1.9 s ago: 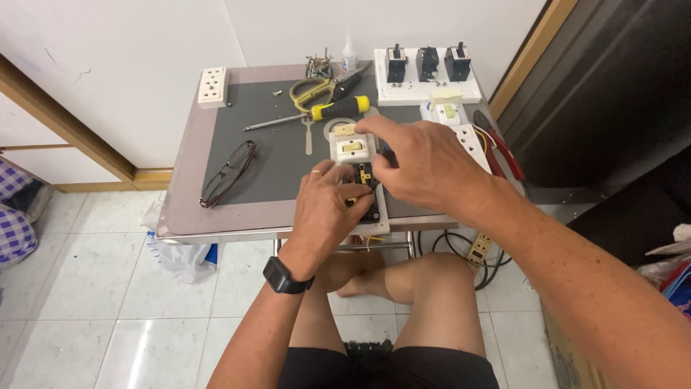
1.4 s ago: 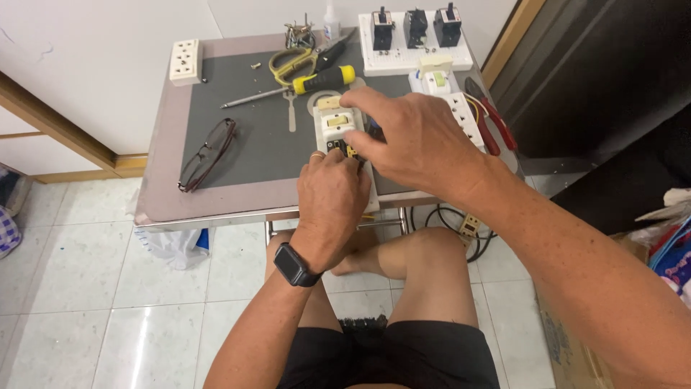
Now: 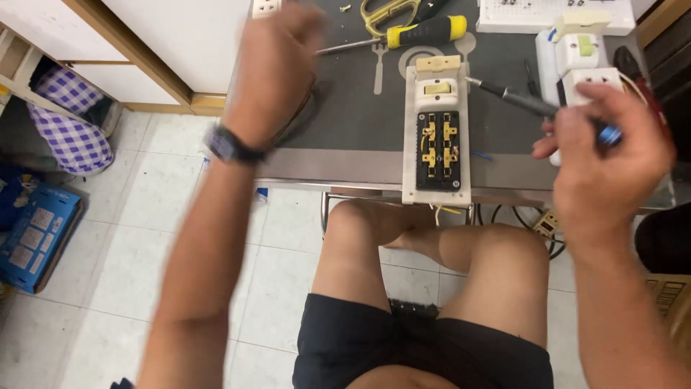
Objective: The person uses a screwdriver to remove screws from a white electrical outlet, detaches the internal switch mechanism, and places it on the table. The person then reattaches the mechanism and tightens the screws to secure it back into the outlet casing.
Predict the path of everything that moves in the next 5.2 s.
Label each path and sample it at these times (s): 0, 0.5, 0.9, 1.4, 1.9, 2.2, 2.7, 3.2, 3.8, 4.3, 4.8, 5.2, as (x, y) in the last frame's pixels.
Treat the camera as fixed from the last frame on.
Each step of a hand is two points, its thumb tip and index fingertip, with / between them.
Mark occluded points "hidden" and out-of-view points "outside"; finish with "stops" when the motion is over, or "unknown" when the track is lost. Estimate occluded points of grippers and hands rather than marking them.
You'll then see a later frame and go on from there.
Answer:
dark screwdriver with blue cap: (534, 106) (502, 124) (518, 125) (588, 172) (544, 160) (512, 163) (512, 166) (516, 164) (486, 170) (476, 145) (470, 157) (465, 166)
left hand: (311, 37)/(307, 39) (276, 4)/(279, 16) unknown
right hand: (567, 106)/(573, 87) (527, 133)/(527, 124) (549, 127)/(553, 111) (658, 146)/(663, 108) (582, 107)/(565, 120) (547, 100)/(507, 100) (533, 107)/(505, 118) (535, 107)/(505, 128) (517, 104)/(489, 140) (466, 108)/(477, 148) (475, 97)/(476, 139) (501, 89)/(490, 112)

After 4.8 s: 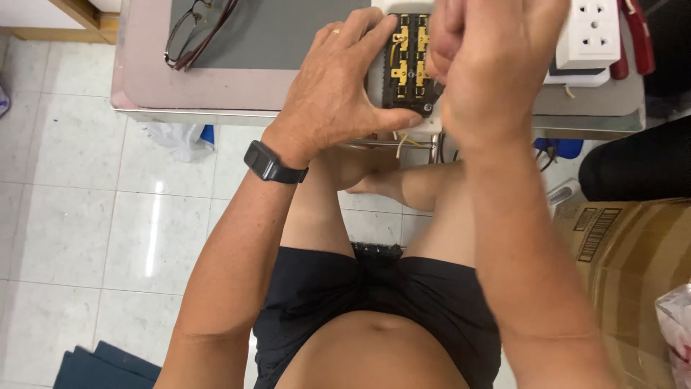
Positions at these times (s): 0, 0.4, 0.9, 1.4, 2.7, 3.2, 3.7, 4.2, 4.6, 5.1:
dark screwdriver with blue cap: (451, 66) (444, 80) (479, 64) (480, 60) hidden (472, 58) (473, 49) (472, 51) (467, 55) (474, 58)
right hand: outside/(460, 39) outside outside/(507, 20) outside/(493, 21) outside/(432, 73) outside (481, 22)/outside (464, 26)/outside (462, 19)/outside (484, 18)/outside

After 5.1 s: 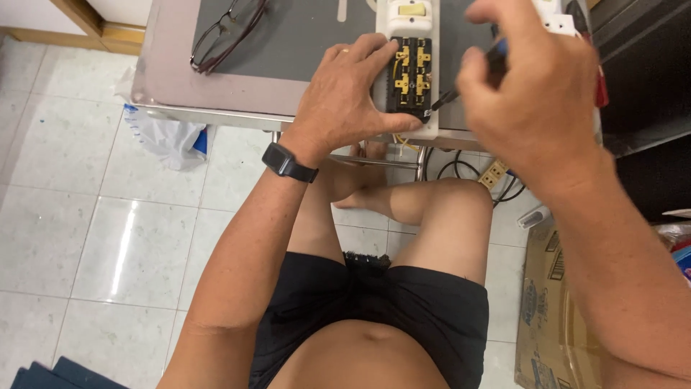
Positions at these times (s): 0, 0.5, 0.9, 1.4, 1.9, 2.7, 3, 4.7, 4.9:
dark screwdriver with blue cap: (471, 78) (471, 77) (463, 80) (471, 74) (472, 77) (474, 78) (475, 79) (491, 71) (479, 75)
small metal screw: (428, 113) (427, 113) (431, 113) (435, 112) (433, 112) (436, 111) (436, 112) (453, 114) (443, 115)
left hand: (416, 123)/(396, 44) (417, 124)/(397, 46) (419, 126)/(398, 42) (417, 125)/(398, 44) (417, 126)/(397, 46) (418, 125)/(401, 36) (419, 125)/(402, 34) (253, 356)/(250, 341) (384, 287)/(380, 280)
right hand: (480, 48)/(475, 17) (465, 50)/(472, 22) (467, 52)/(460, 27) (470, 36)/(472, 31) (476, 48)/(464, 30) (476, 54)/(468, 31) (474, 52)/(472, 26) (493, 44)/(482, 14) (478, 39)/(476, 25)

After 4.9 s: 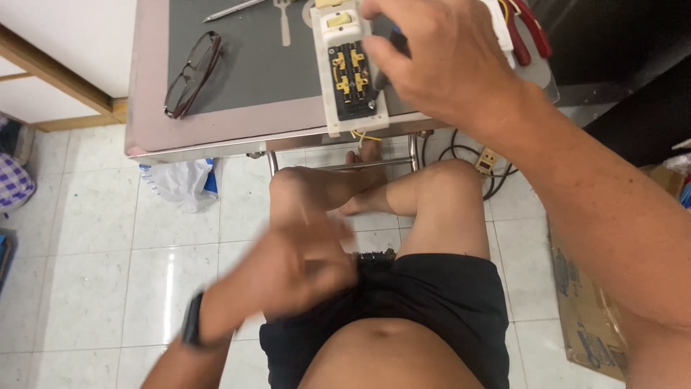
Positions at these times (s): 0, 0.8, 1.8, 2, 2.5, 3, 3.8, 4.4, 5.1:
dark screwdriver with blue cap: (391, 63) (387, 72) (390, 74) (388, 74) (391, 70) (386, 71) (391, 69) (395, 63) (427, 47)
small metal screw: (371, 105) (359, 105) (360, 103) (358, 101) (360, 103) (358, 102) (359, 97) (377, 100) (351, 73)
left hand: (349, 268)/(351, 264) (375, 112)/(375, 109) (376, 113)/(376, 110) (376, 112)/(375, 109) (366, 111)/(374, 109) (373, 110)/(373, 110) (373, 106)/(369, 108) (381, 106)/(371, 107) (350, 74)/(345, 77)
right hand: (378, 34)/(373, 22) (388, 54)/(371, 25) (388, 58)/(379, 27) (394, 61)/(375, 25) (401, 55)/(377, 17) (393, 58)/(370, 22) (384, 48)/(377, 27) (399, 42)/(366, 20) (454, 24)/outside

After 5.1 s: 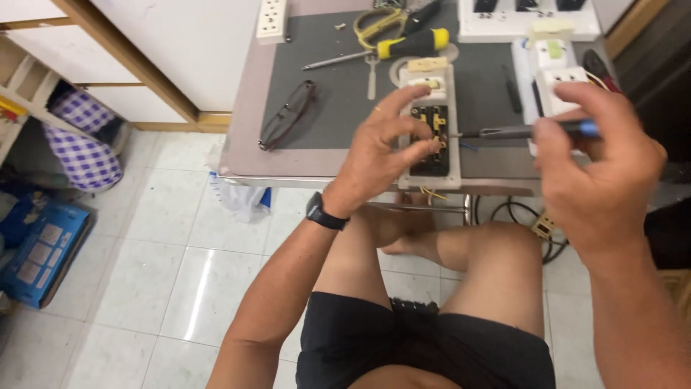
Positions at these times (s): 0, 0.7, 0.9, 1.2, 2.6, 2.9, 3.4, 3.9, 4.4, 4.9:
dark screwdriver with blue cap: (518, 132) (514, 153) (518, 151) (520, 129) (426, 72) (414, 60) (407, 65) (414, 61) (412, 54) (404, 52)
small metal screw: (436, 142) (320, 49) (302, 34) stops
left hand: (435, 142)/(430, 143) (298, 28)/(300, 29) (281, 2)/(282, 8) (368, 99)/(368, 91) (419, 144)/(410, 116) (423, 151)/(408, 120) stops
right hand: (550, 117)/(555, 91) (546, 145)/(554, 135) (549, 143)/(558, 131) (557, 119)/(561, 106) (430, 46)/(421, 40) (409, 31)/(387, 30) (386, 20)/(408, 40) (407, 20)/(407, 48) (403, 18)/(389, 28) (400, 20)/(376, 25)

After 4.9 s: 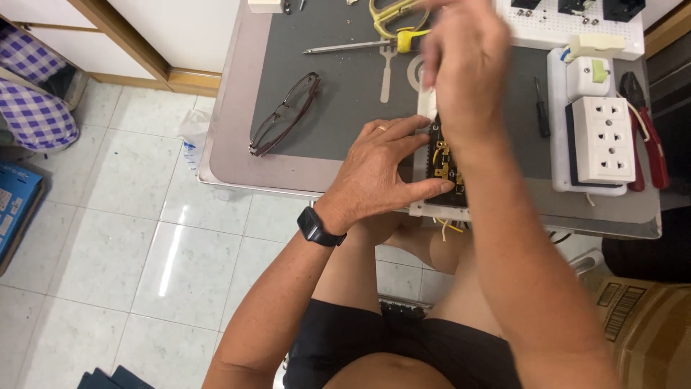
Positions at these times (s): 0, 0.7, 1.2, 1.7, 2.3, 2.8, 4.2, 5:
dark screwdriver with blue cap: (444, 73) (447, 87) (449, 97) (462, 93) (458, 94) (465, 95) (461, 88) (457, 97)
left hand: (449, 187)/(428, 143) (448, 186)/(436, 139) (451, 185)/(431, 140) (451, 185)/(431, 142) (451, 183)/(430, 143) (449, 181)/(430, 141) (431, 139)/(431, 123) (431, 133)/(435, 126)
right hand: (446, 32)/(414, 33) (470, 18)/(450, 54) (465, 25)/(462, 61) (461, 32)/(464, 54) (420, 47)/(423, 87) (437, 42)/(418, 59) (472, 65)/(456, 42) (460, 81)/(446, 47)

